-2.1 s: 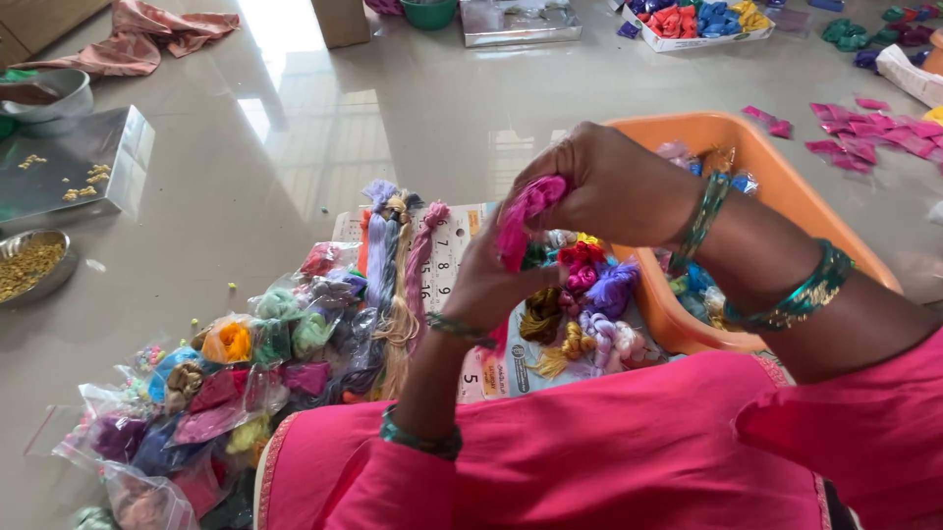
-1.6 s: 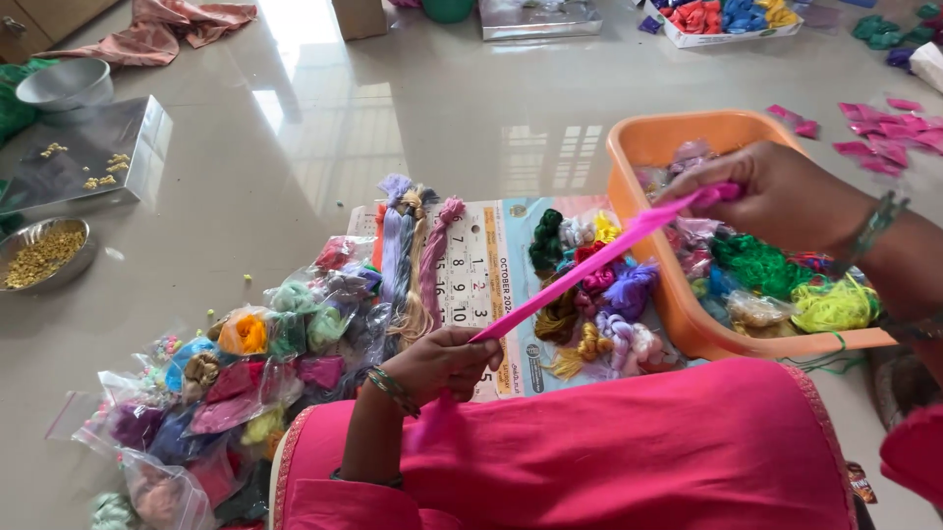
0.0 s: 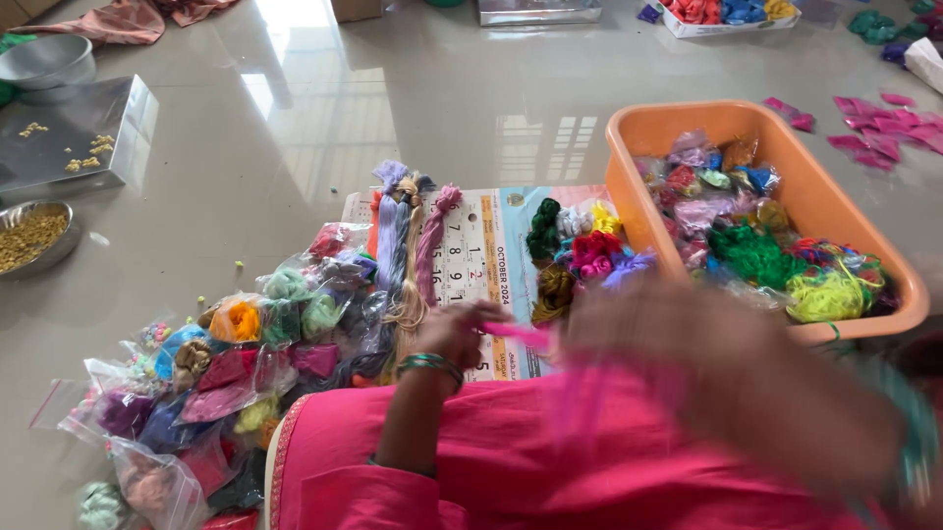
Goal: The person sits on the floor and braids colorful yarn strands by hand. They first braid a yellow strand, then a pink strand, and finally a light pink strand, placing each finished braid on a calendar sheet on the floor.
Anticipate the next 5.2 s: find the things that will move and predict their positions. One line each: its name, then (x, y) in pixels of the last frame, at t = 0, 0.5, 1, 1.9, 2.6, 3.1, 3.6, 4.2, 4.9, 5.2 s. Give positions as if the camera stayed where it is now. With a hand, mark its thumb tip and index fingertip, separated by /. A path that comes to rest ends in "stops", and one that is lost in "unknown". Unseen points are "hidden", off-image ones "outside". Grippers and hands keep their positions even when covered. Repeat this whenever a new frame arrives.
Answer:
bright pink yarn skein: (538, 343) (550, 287) (485, 298) (475, 297) (467, 302) (480, 287) (486, 302) (513, 301) (497, 303) (491, 291)
left hand: (482, 318)/(499, 310) (525, 301)/(560, 333) (481, 284)/(511, 288) (488, 295)/(492, 304) (482, 316)/(470, 323) (476, 300)/(463, 294) (483, 306)/(486, 304) (495, 317)/(500, 311) (476, 310)/(479, 307) (460, 295)/(473, 296)
right hand: (639, 364)/(571, 336) (578, 238)/(578, 226) (523, 283)/(502, 263) (513, 291)/(515, 284) (494, 320)/(492, 303) (487, 305)/(486, 286) (492, 311)/(490, 301) (536, 262)/(532, 272) (525, 289)/(521, 294) (530, 309)/(531, 313)

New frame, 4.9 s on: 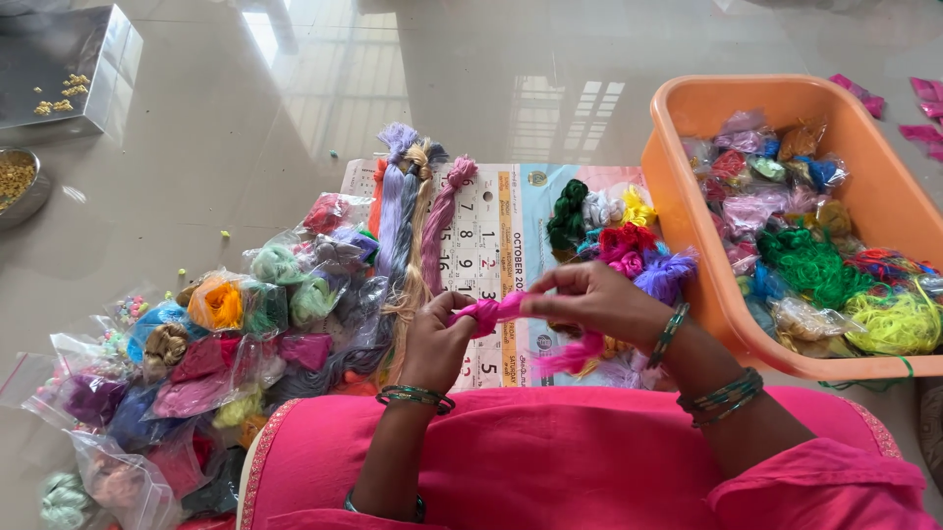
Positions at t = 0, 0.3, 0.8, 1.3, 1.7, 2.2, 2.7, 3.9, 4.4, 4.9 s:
bright pink yarn skein: (498, 311) (491, 299) (519, 279) (576, 250) (510, 293) (519, 346) (512, 318) (515, 308) (516, 289) (498, 300)
left hand: (474, 316)/(477, 312) (455, 301)/(470, 301) (435, 294)/(446, 294) (461, 302)/(465, 304) (440, 295)/(454, 312) (483, 294)/(532, 363) (499, 321)/(508, 325) (489, 307)/(497, 323) (476, 293)/(491, 310) (451, 294)/(452, 316)
right hand: (532, 301)/(527, 303) (537, 325)/(538, 328) (596, 281)/(578, 277) (676, 200)/(662, 202) (590, 326)/(565, 308) (512, 299)/(489, 292) (528, 289)/(495, 297) (523, 301)/(501, 294) (562, 248)/(534, 254) (555, 289)/(541, 284)

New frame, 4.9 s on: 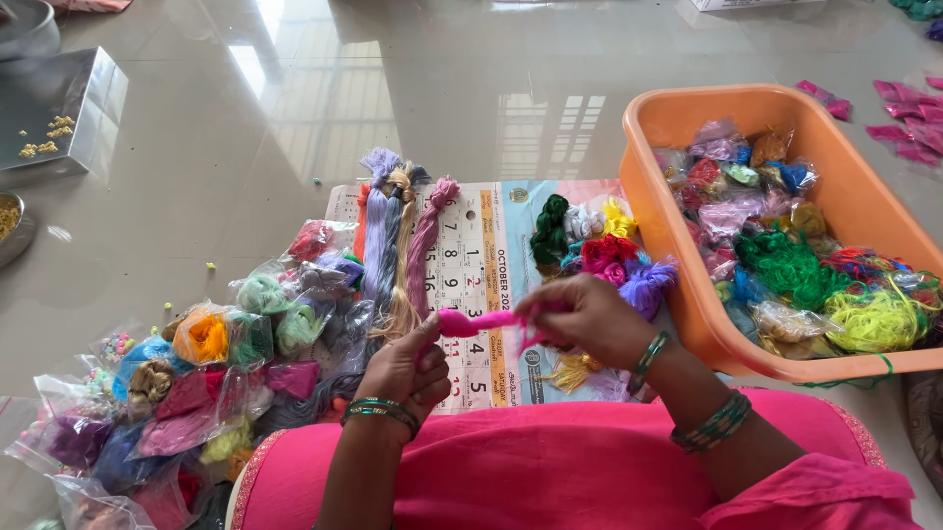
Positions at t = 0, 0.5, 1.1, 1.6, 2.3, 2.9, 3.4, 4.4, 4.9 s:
bright pink yarn skein: (479, 321) (489, 358) (484, 334) (501, 327) (505, 326) (498, 322) (501, 330) (477, 329) (530, 320)
left hand: (432, 317)/(434, 339) (463, 338)/(470, 357) (467, 344)/(480, 346) (491, 339)/(485, 321) (483, 337)/(487, 338) (486, 334)/(492, 338) (494, 346)/(498, 346) (455, 314)/(450, 332) (468, 323)/(473, 332)
right hand: (534, 307)/(520, 302) (507, 333)/(497, 337) (497, 365)/(484, 357) (498, 342)/(485, 337) (508, 337)/(495, 327) (517, 319)/(503, 298) (515, 333)/(499, 311) (502, 322)/(498, 312) (523, 338)/(512, 315)

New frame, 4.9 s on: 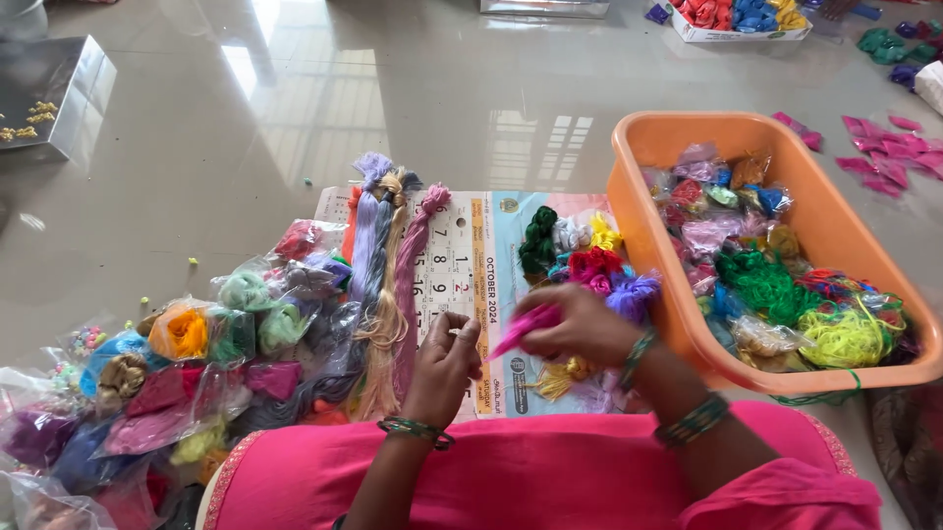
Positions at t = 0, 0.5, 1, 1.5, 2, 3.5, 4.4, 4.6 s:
bright pink yarn skein: (528, 327) (564, 315) (599, 303) stops
light pink yarn skein: (408, 277) (408, 277) (408, 277) (413, 255) (395, 250) (494, 394) (548, 310) (519, 236)
left hand: (471, 323)/(475, 333) (358, 296)/(365, 290) (391, 305)/(395, 298) (407, 311)/(411, 308) (469, 308)/(420, 253) (539, 335)/(477, 187) (524, 318)/(460, 187) (491, 264)/(501, 247)
right hand: (524, 342)/(514, 319) (562, 328)/(553, 293) (454, 277)/(446, 263) (436, 228)/(446, 219) (468, 301)/(446, 281) (548, 284)/(515, 252) (537, 243)/(542, 221) (535, 202)/(541, 173)

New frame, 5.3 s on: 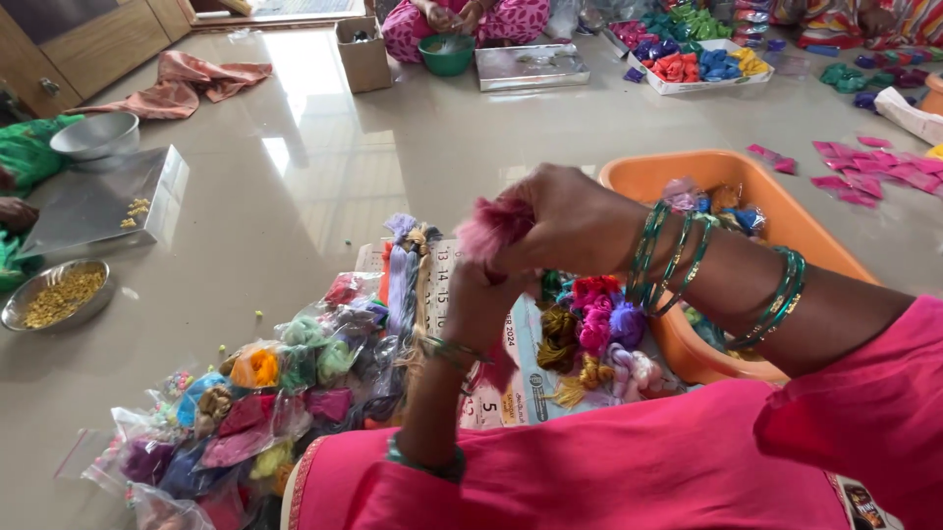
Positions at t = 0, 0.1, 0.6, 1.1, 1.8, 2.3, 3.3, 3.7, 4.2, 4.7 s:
light pink yarn skein: (494, 265) (512, 251) (578, 278) (564, 305) (550, 297) (504, 350) (496, 362) (507, 367) (500, 367) (515, 399)
left hand: (558, 285)/(544, 254) (531, 279)/(539, 275) (494, 383)/(499, 404) (421, 387)/(420, 416) (514, 355)/(552, 382) (502, 350)/(527, 358) (522, 364)/(529, 378) (519, 372)/(530, 374) (525, 375)/(524, 389) (507, 413)/(478, 411)
right hand: (502, 260)/(510, 246) (520, 233)/(522, 220) (673, 208)/(658, 192) (690, 251)/(666, 233) (593, 219)/(566, 182) (536, 328)/(532, 316) (539, 376)/(547, 363) (539, 376)/(549, 366) (546, 370)/(554, 351) (519, 397)/(518, 373)

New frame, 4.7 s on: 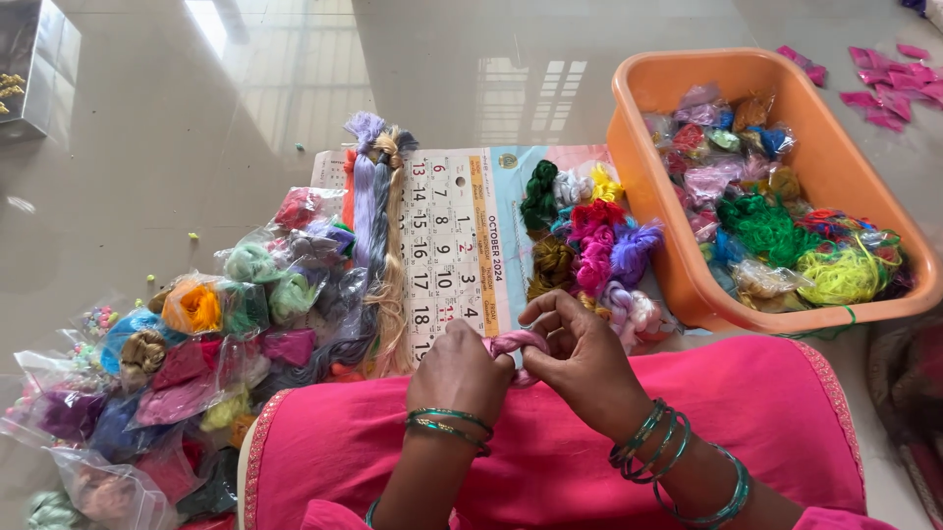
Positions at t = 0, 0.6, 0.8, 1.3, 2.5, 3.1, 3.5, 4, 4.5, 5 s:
light pink yarn skein: (516, 349) (525, 343) (523, 346) (537, 329) (555, 330) (559, 314) (548, 313) (541, 317) (531, 297) (515, 320)
left hand: (505, 363)/(472, 357) (510, 349)/(510, 341) (509, 340)/(523, 328) (522, 338)/(524, 308) (535, 339)/(531, 336) (541, 329)/(555, 343) (527, 316)/(535, 313) (515, 315)/(523, 316) (520, 326)/(526, 314) (500, 321)/(502, 321)
right hand: (523, 350)/(523, 322) (521, 349)/(509, 338) (529, 352)/(506, 345) (549, 329)/(521, 322) (583, 300)/(569, 289) (577, 281)/(569, 261) (573, 298)/(568, 281) (571, 296)/(547, 292) (581, 298)/(563, 282) (567, 271)/(518, 296)

